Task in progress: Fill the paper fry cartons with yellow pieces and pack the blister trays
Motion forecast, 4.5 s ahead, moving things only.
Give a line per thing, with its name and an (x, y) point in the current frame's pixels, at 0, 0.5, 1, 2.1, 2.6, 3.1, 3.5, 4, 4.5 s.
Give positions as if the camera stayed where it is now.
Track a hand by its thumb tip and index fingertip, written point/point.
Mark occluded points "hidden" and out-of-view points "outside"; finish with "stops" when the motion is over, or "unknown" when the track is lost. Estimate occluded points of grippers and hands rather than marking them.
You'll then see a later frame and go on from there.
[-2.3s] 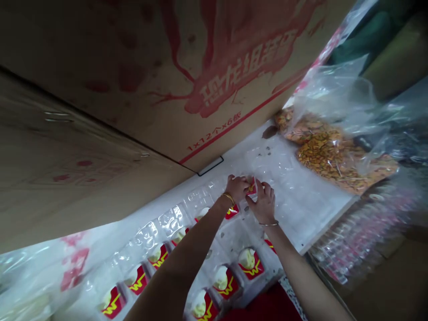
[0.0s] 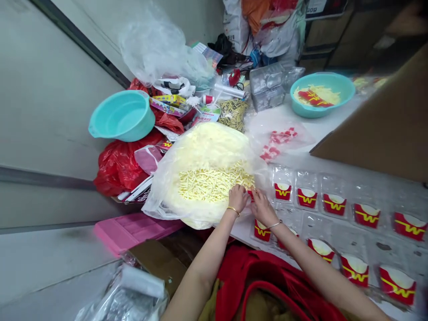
red paper fry carton: (250, 194) (238, 193) (244, 198) (229, 191) (231, 193) (232, 195) (234, 196) (233, 193) (225, 192)
left hand: (248, 194)/(245, 192) (232, 187)/(232, 189) (222, 188)/(228, 179) (225, 187)/(223, 188) (226, 190)/(224, 190) (229, 194)/(229, 195) (233, 195)/(234, 198) (217, 182)/(215, 185) (217, 188)/(216, 191)
right hand: (252, 205)/(250, 190) (243, 202)/(244, 184) (240, 208)/(246, 190) (226, 197)/(228, 183) (228, 201)/(231, 185) (230, 203)/(231, 187) (232, 203)/(233, 187) (231, 201)/(235, 184) (224, 200)/(227, 182)

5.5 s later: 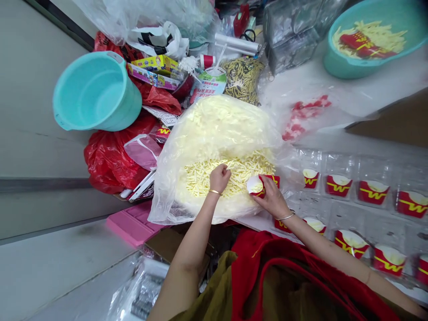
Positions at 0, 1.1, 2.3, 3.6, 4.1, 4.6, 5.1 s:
red paper fry carton: (256, 186) (258, 187) (260, 186) outside outside hidden hidden
left hand: (230, 171)/(229, 171) (249, 183)/(252, 183) (264, 194)/(262, 187) outside outside (417, 196)/(411, 190) (262, 187)/(259, 183)
right hand: (254, 194)/(259, 175) (256, 196)/(260, 178) (263, 193)/(261, 176) outside outside outside/(413, 246) (282, 202)/(276, 192)

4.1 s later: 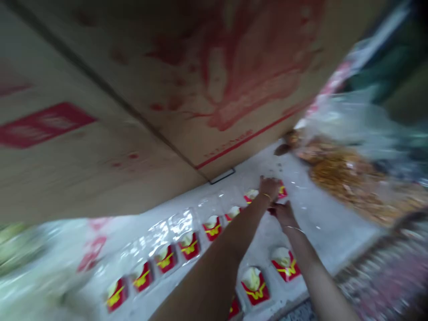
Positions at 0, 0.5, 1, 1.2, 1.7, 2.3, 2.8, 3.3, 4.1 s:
left hand: (282, 192)/(283, 188) outside outside outside outside outside outside outside outside
right hand: (271, 199)/(282, 196) outside outside outside outside outside outside outside outside

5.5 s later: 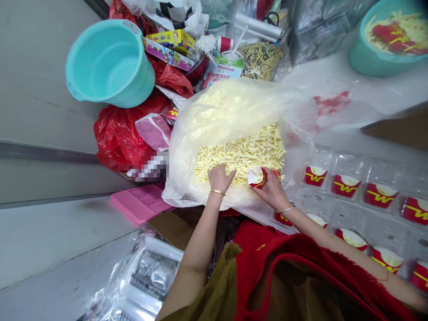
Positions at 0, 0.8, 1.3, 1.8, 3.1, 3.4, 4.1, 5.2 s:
red paper fry carton: (257, 177) (248, 178) (258, 181) (258, 175) (257, 177) (267, 179) outside outside
left hand: (235, 171)/(231, 169) (242, 178)/(237, 183) (257, 181)/(255, 188) (229, 162)/(227, 165) (234, 162)/(232, 158) unknown
right hand: (253, 188)/(262, 168) (245, 186)/(248, 167) (255, 188)/(255, 172) (255, 186)/(262, 167) (255, 186)/(261, 169) (256, 189)/(265, 169) (381, 213)/(409, 197) outside

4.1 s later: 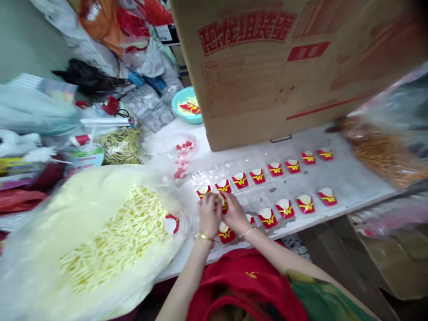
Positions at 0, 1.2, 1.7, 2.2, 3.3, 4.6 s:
red paper fry carton: (223, 203) (350, 142) (358, 136) hidden hidden hidden
red paper fry carton: (172, 224) (172, 224) (172, 224) (172, 224) (163, 237) (158, 246)
left hand: (219, 202)/(219, 199) (338, 147)/(339, 148) (328, 164)/(327, 161) (162, 236)/(161, 233) (151, 240)/(156, 233) (105, 256)/(105, 257)
right hand: (219, 210)/(220, 192) (339, 148)/(343, 142) unknown

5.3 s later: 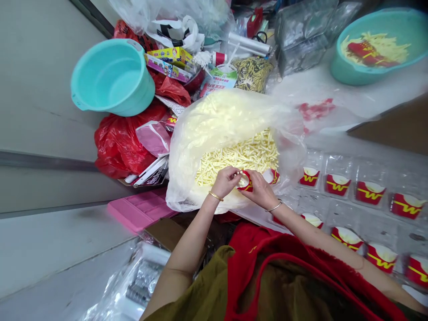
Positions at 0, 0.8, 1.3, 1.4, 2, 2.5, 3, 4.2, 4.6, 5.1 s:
red paper fry carton: (245, 181) (253, 184) (252, 183) (252, 183) (242, 181) (252, 184) (246, 183) (258, 183) stops
left hand: (243, 175)/(242, 176) (251, 180)/(253, 181) (221, 175)/(219, 176) (222, 174)/(222, 176) (239, 179)/(236, 178) (226, 174)/(226, 165) (229, 173)/(227, 173) (233, 164)/(234, 164) (229, 163)/(229, 163) (234, 166)/(233, 166)
right hand: (241, 189)/(243, 171) (248, 191)/(251, 174) (248, 191)/(255, 172) (248, 192)/(255, 172) (238, 189)/(244, 171) (250, 193)/(254, 174) (243, 191)/(248, 172) (253, 190)/(261, 171) stops

